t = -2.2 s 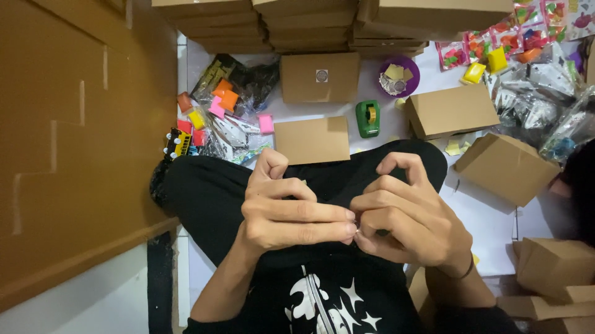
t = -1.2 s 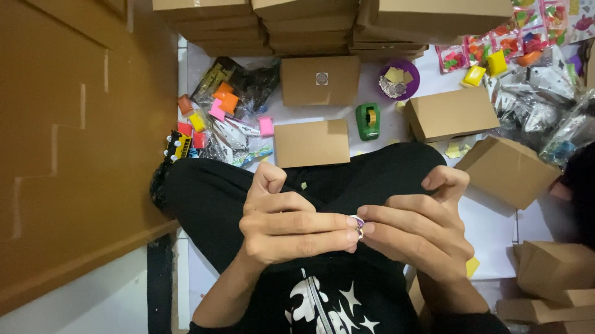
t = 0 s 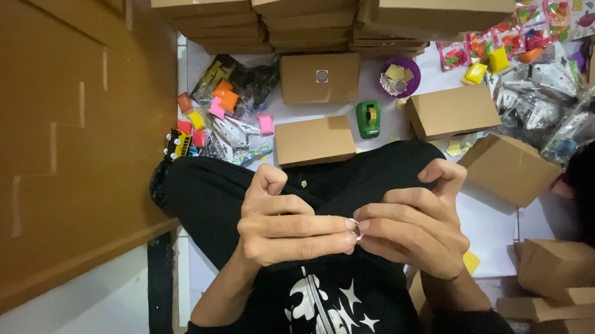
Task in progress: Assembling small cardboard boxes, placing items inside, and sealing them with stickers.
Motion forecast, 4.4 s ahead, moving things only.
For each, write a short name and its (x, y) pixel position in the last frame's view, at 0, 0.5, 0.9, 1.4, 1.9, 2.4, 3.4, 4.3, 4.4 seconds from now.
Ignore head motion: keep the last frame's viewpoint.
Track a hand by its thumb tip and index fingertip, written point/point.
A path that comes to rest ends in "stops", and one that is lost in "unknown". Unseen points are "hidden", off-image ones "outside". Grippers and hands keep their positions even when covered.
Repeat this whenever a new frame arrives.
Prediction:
white sticker with round purple logo: (356, 229) (357, 226) (358, 225) (356, 224) (358, 224) (357, 222) (357, 214) (378, 165) (389, 146)
left hand: (341, 222)/(357, 232) (345, 225)/(357, 229) (346, 222)/(359, 227) (348, 226)/(355, 229) (348, 226)/(355, 228) (344, 219)/(354, 224) (357, 223)/(356, 218) (384, 153)/(385, 153) (387, 138)/(385, 142)
right hand: (359, 231)/(363, 221) (374, 226)/(363, 223) (382, 226)/(365, 225) (379, 226)/(362, 222) (381, 229)/(365, 224) (381, 225)/(364, 220) (380, 217)/(358, 217) (376, 159)/(381, 160) (392, 143)/(393, 148)

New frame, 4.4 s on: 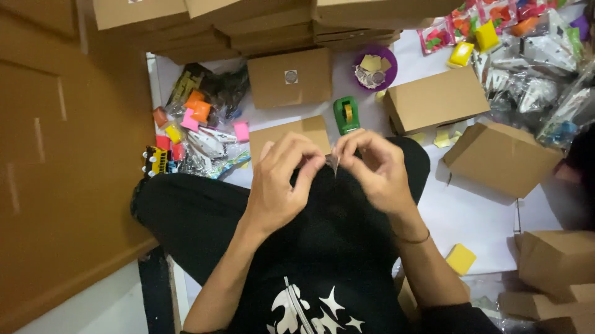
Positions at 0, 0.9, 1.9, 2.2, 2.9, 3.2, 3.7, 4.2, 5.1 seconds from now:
white sticker with round purple logo: (332, 162) (284, 193) (289, 154) (274, 163) (263, 157) (263, 157) (269, 148) (286, 133) (289, 128)
small brown cardboard box: (288, 136) (286, 145) (281, 130) (281, 131) (275, 130) (279, 128) (286, 128) stops
left hand: (324, 157)/(325, 160) (278, 190)/(280, 190) (296, 157)/(294, 151) (271, 165)/(270, 160) (258, 159)/(262, 158) (257, 161)/(260, 158) (262, 145)/(261, 138) (281, 127)/(278, 130) (281, 128)/(279, 132)
right hand: (337, 159)/(340, 162) (313, 172)/(302, 142) (302, 155)/(295, 136) (294, 157)/(297, 142) (262, 159)/(235, 147) (254, 157)/(235, 152) (307, 147)/(304, 135) (287, 135)/(293, 130) (291, 128)/(295, 122)

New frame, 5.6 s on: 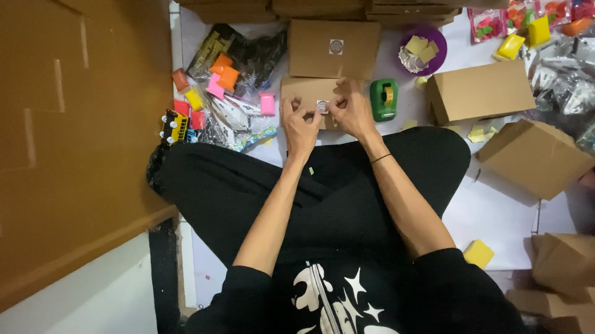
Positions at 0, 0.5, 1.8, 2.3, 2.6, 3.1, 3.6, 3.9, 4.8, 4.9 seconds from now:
left hand: (317, 110)/(311, 115) (318, 111)/(313, 117) (318, 114)/(314, 115) (317, 109)/(315, 112) (317, 109)/(313, 112) (317, 111)/(313, 117) (318, 111)/(314, 116) (318, 112)/(314, 117) (315, 111)/(307, 108) (313, 112)/(296, 116)
right hand: (328, 106)/(336, 84) (329, 104)/(341, 87) (328, 102)/(341, 88) (326, 100)/(327, 98) (325, 105)/(328, 106) (326, 104)/(330, 106) (326, 103)/(330, 104) (326, 103)/(330, 103) (328, 103)/(335, 103) (327, 104)/(336, 101)

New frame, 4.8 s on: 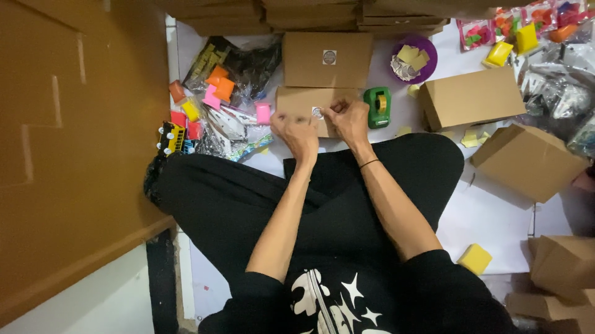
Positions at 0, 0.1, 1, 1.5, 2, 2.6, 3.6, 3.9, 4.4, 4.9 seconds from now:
left hand: (312, 117)/(303, 115) (310, 118)/(292, 123) (310, 127)/(280, 119) (357, 115)/(367, 108) (391, 106)/(389, 88) (381, 109)/(381, 112) (389, 119)/(391, 108) (389, 124)/(406, 106) (303, 154)/(327, 111) (303, 151)/(322, 117)
right hand: (323, 109)/(330, 110) (323, 110)/(331, 108) (366, 115)/(368, 109) (384, 114)/(388, 115) (386, 120)/(391, 123) (383, 129)/(385, 132) (380, 131)/(386, 132) (390, 133)/(387, 136) (345, 137)/(360, 126) (348, 135)/(363, 126)

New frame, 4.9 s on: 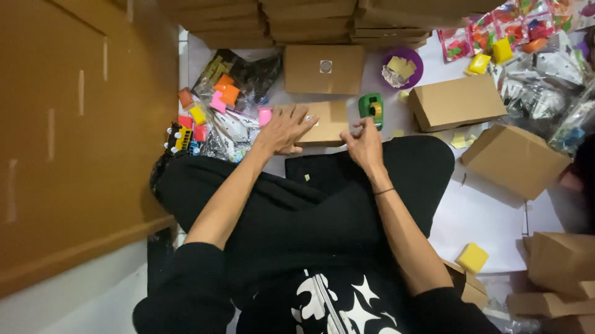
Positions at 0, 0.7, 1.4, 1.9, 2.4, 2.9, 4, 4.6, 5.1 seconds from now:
white sticker with round purple logo: (311, 120) (315, 112) (318, 105) (319, 106) (320, 106) hidden hidden (322, 110) (318, 128)
small brown cardboard box: (311, 123) (323, 116) (323, 113) (323, 114) (324, 115) (323, 114) (325, 113) (323, 118) (318, 128)
left hand: (300, 151)/(317, 118) (313, 127)/(323, 112) (313, 128)/(322, 118) (314, 131)/(322, 116) (314, 129)/(323, 116) (315, 128)/(323, 114) (314, 126)/(322, 113) (312, 133)/(325, 115) (284, 128)/(278, 129)
right hand: (342, 134)/(355, 127) (342, 121)/(339, 120) (321, 125)/(321, 125) (319, 125)/(320, 123) (318, 123)/(332, 119) (324, 126)/(338, 123) (327, 120)/(333, 126) (374, 110)/(379, 115) (340, 129)/(356, 119)

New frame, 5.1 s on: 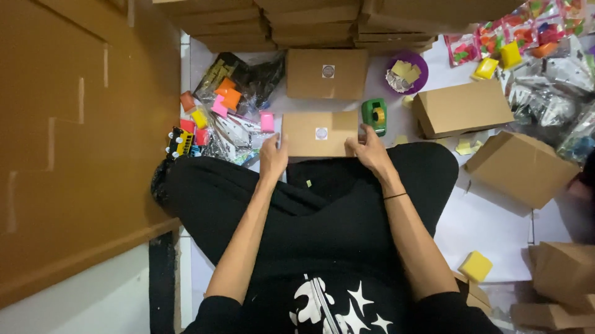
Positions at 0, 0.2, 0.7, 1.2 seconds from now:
white sticker with round purple logo: (321, 134) (323, 136) (325, 130) (326, 101)
small brown cardboard box: (321, 134) (322, 136) (324, 130) (325, 100)
left hand: (287, 134)/(280, 135) (290, 143)/(288, 139) (293, 142)/(291, 139) (276, 120)/(273, 115)
right hand: (344, 137)/(359, 126) (347, 136)/(358, 129) (346, 134)/(358, 128) (370, 114)/(383, 80)

